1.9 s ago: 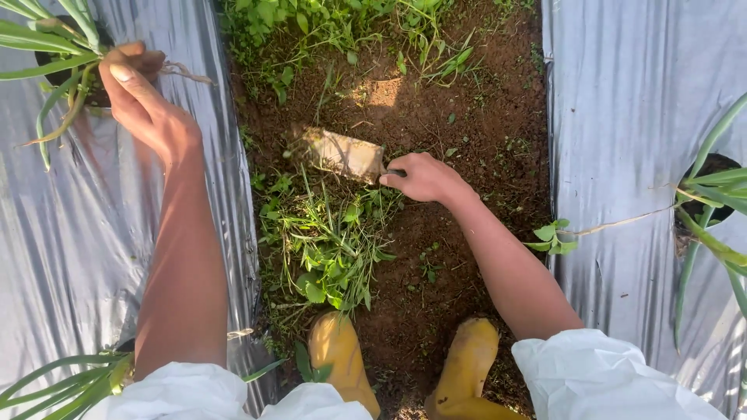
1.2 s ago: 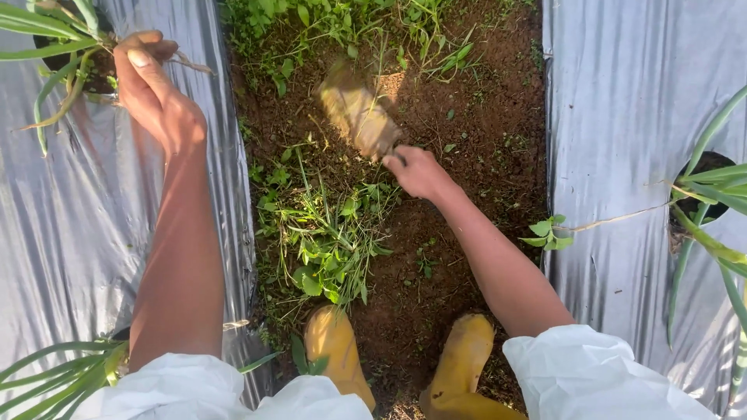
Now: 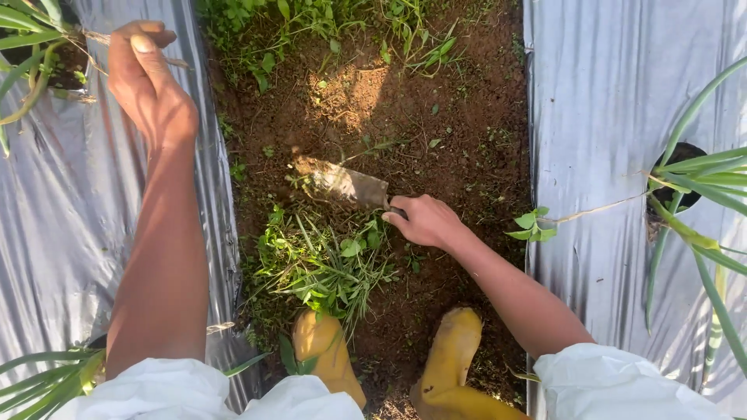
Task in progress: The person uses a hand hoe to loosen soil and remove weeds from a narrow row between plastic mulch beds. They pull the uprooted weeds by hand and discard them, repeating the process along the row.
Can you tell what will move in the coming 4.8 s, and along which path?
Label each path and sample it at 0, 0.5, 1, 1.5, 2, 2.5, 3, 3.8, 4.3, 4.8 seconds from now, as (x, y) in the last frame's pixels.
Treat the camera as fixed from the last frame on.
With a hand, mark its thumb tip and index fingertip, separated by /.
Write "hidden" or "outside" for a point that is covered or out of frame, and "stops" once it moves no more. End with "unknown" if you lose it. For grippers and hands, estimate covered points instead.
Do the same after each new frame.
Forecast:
hand hoe with flat metal blade and black handle: (365, 191) (425, 131) (404, 129) (375, 152) (339, 174) (335, 192) (394, 189) (367, 202) (421, 139) (422, 130)
bunch of uprooted green weeds: (321, 262) (321, 262) (321, 262) (321, 262) (321, 262) (321, 262) (321, 262) (321, 262) (321, 262) (342, 290)
left hand: (132, 44)/(161, 33) (179, 51)/(204, 43) (225, 67)/(240, 62) (292, 148)/(288, 141) (195, 93)/(207, 81) (165, 88)/(185, 75) (215, 98)/(232, 87) (226, 106)/(240, 94) (309, 175)/(299, 158) (375, 263)/(351, 210)
right hand: (387, 212)/(393, 214) (415, 162)/(411, 172) (416, 146)/(414, 158) (400, 168)/(405, 179) (357, 205)/(364, 204) (359, 212)/(362, 202) (408, 227)/(410, 232) (390, 227)/(395, 233) (414, 172)/(408, 181) (420, 160)/(412, 165)

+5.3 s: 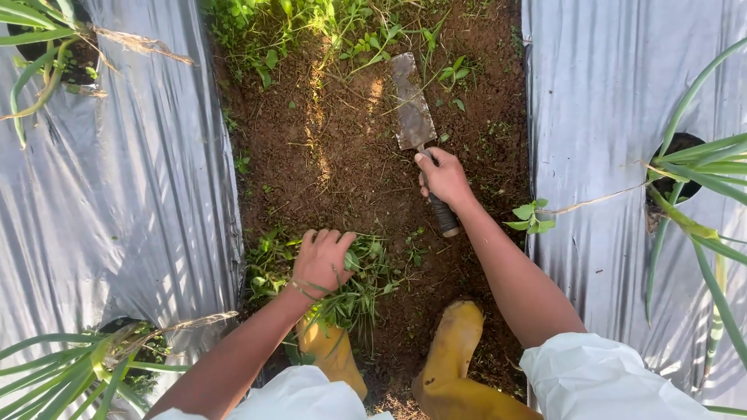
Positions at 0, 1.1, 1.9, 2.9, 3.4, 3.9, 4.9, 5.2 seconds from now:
hand hoe with flat metal blade and black handle: (416, 128) (426, 50) (434, 44) (427, 43) (432, 50) (443, 49) (411, 12) (391, 26)
bunch of uprooted green weeds: (341, 280) (331, 258) (326, 285) hidden hidden hidden hidden hidden
left hand: (351, 271)/(350, 238) (321, 277)/(297, 238) (294, 312)/(300, 279) (276, 351)/(270, 327) (256, 104)/(242, 83) (224, 18)/outside (258, 11)/(250, 5) outside
right hand: (423, 156)/(415, 164) (414, 77)/(411, 81) (434, 80)/(440, 74) (425, 82)/(437, 67) (433, 80)/(445, 83) (460, 84)/(477, 81) (400, 55)/(403, 58) (395, 62)/(400, 64)

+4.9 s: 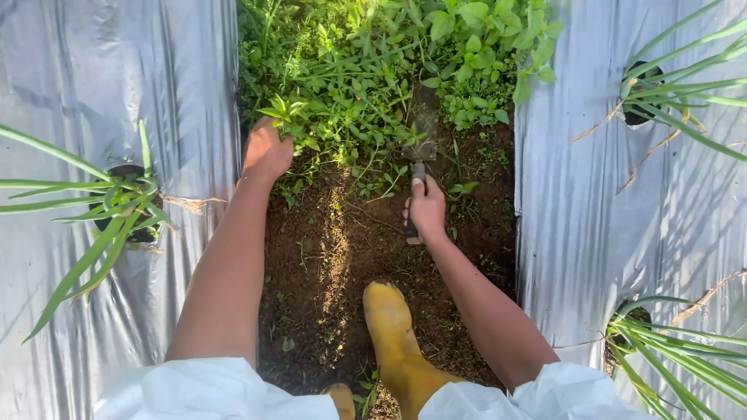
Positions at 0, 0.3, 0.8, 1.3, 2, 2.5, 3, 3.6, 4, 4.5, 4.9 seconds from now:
hand hoe with flat metal blade and black handle: (421, 149) (404, 158) (410, 157) (415, 153) (392, 152) (381, 160) (376, 162) (374, 162) (377, 149) (378, 155) (397, 140)
left hand: (292, 147)/(283, 137) (299, 134)/(291, 118) (296, 133)/(291, 124) (295, 133)/(289, 128) (297, 133)/(289, 128) (298, 129)/(288, 128) (304, 128)/(293, 123) (302, 131)/(294, 123) (301, 131)/(295, 123) (297, 134)/(291, 124) (294, 137)/(292, 129)
right hand: (410, 185)/(410, 180) (406, 192)/(408, 186) (404, 195)/(402, 188) (404, 196)/(405, 187) (404, 187)/(406, 179) (391, 182)/(392, 174) (389, 184)/(391, 176) (389, 189)/(386, 178) (388, 184)/(391, 173) (386, 188)/(389, 176) (392, 174)/(386, 172)

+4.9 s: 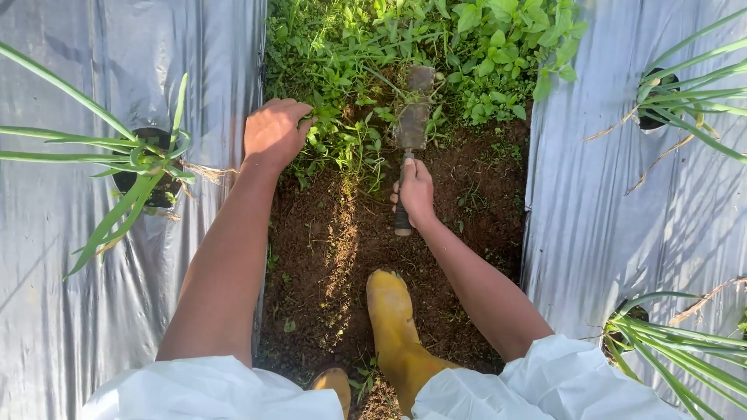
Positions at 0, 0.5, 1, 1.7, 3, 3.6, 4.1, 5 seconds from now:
hand hoe with flat metal blade and black handle: (412, 134) (384, 139) (369, 148) (375, 147) (396, 133) (390, 136) (369, 164) (436, 159)
right hand: (405, 168)/(398, 166) (398, 170)/(389, 170) (385, 173)/(379, 172) (390, 177)/(383, 179) (389, 167)/(382, 170) (389, 171)/(382, 173) (391, 190)/(384, 196) (431, 183)/(430, 197)

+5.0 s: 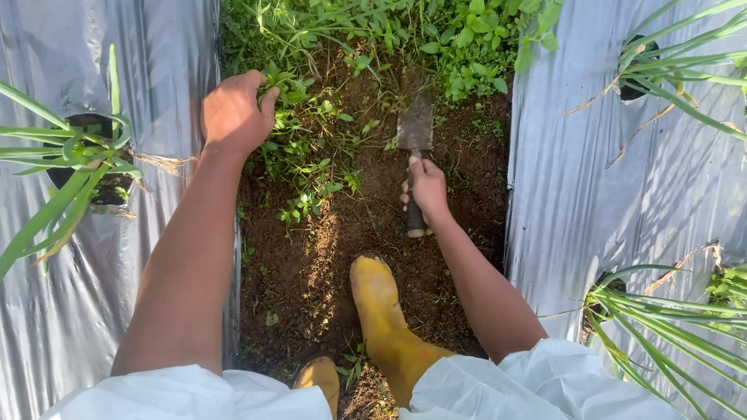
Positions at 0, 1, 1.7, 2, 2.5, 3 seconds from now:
hand hoe with flat metal blade and black handle: (416, 136) (376, 142) (370, 101) (394, 85) (344, 111) (359, 99)
left hand: (274, 88)/(265, 93) (278, 94)/(271, 93) (279, 111)/(273, 108) stops
right hand: (411, 162)/(411, 176) (375, 179)/(378, 191) (379, 123)/(377, 135) (406, 107)/(394, 127) (361, 124)/(367, 144) (362, 130)/(364, 151)

